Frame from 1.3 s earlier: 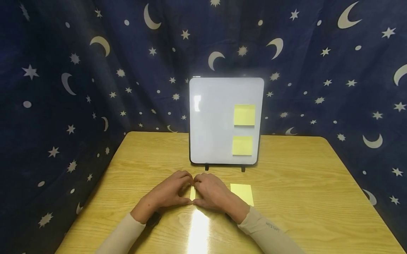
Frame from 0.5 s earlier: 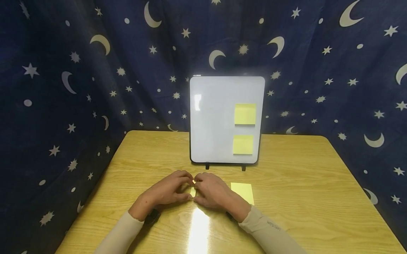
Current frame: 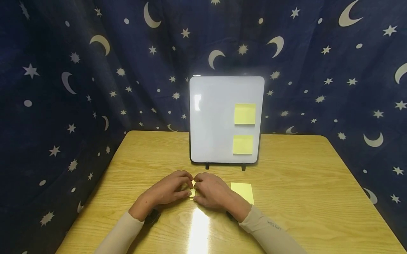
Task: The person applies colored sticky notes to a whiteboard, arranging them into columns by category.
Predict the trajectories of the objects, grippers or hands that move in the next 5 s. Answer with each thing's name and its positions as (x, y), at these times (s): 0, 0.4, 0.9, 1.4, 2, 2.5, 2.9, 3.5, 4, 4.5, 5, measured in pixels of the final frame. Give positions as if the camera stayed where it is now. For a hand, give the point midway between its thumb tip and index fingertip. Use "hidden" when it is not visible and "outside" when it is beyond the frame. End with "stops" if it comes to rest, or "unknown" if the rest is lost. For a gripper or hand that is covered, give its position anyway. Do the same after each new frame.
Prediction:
narrow yellow sticky note: (193, 191) (193, 191) (194, 190) (193, 189) (193, 187) (194, 186) (194, 184) (193, 183) (193, 181) (193, 178) (193, 166)
left hand: (192, 191) (192, 195) (192, 191) (192, 190) (190, 195) (193, 199) (191, 201) (190, 202) (190, 202) (190, 203) (194, 199)
right hand: (195, 195) (196, 194) (196, 195) (196, 190) (198, 187) (197, 186) (198, 185) (197, 183) (197, 179) (197, 174) (198, 165)

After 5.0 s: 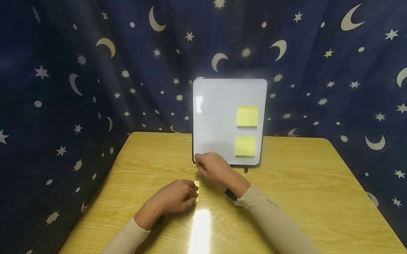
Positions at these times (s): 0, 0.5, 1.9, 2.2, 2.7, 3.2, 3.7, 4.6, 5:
narrow yellow sticky note: (196, 167) (197, 156) (208, 125) (207, 120) (208, 116) stops
left hand: (197, 200) (199, 184) (190, 145) (189, 139) (193, 139) stops
right hand: (201, 166) (205, 158) (213, 126) (213, 120) (213, 115) stops

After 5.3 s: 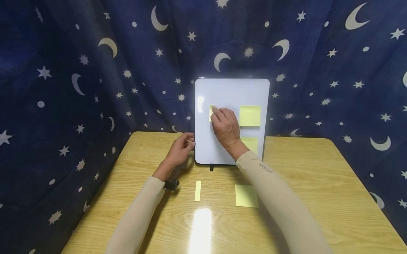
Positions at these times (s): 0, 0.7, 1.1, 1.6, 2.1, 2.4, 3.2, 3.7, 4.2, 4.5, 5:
left hand: (196, 140) (196, 140) (196, 140) (196, 140) (195, 140) (195, 138) (194, 127) (202, 125) (210, 122) (212, 120) (214, 119)
right hand: (217, 117) (217, 119) (215, 120) (215, 122) (216, 124) (216, 126) stops

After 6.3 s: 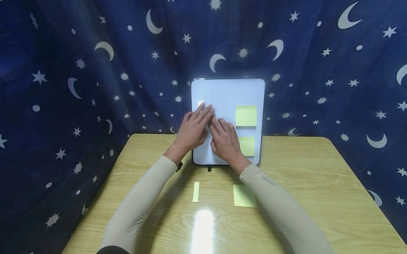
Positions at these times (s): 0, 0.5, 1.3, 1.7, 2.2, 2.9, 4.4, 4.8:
left hand: (210, 119) (208, 118) (207, 119) (207, 120) (204, 125) (199, 137) (193, 164) (195, 175)
right hand: (213, 129) (212, 128) (213, 129) (213, 129) (212, 130) (211, 139) (208, 163) (204, 170)

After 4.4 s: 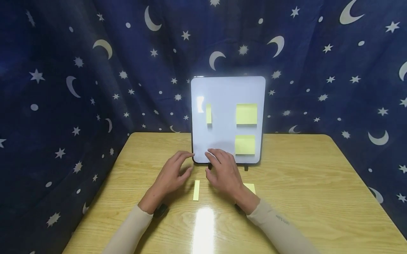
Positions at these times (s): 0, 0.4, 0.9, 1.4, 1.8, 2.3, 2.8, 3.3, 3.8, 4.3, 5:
left hand: (194, 162) (195, 173) (197, 189) (196, 195) (196, 194) (195, 192) stops
right hand: (208, 162) (205, 169) (203, 176) (203, 183) (201, 189) (200, 194) stops

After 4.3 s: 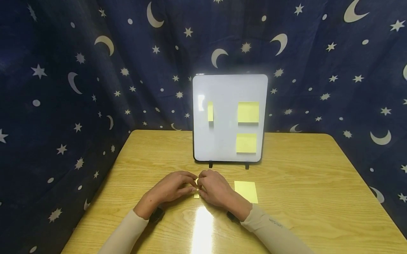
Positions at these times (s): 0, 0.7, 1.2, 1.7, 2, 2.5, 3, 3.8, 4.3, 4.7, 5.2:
narrow yellow sticky note: (197, 186) (195, 186) (195, 186) (195, 185) (196, 184) (196, 182) (196, 181) (196, 179) (197, 177) (197, 175) (198, 171)
left hand: (197, 190) (194, 189) (196, 189) (193, 190) (193, 196) (194, 199) stops
right hand: (200, 191) (199, 191) (197, 191) (198, 187) (200, 186) (201, 183) (200, 180) (201, 178) (201, 174) (202, 172) (202, 168)

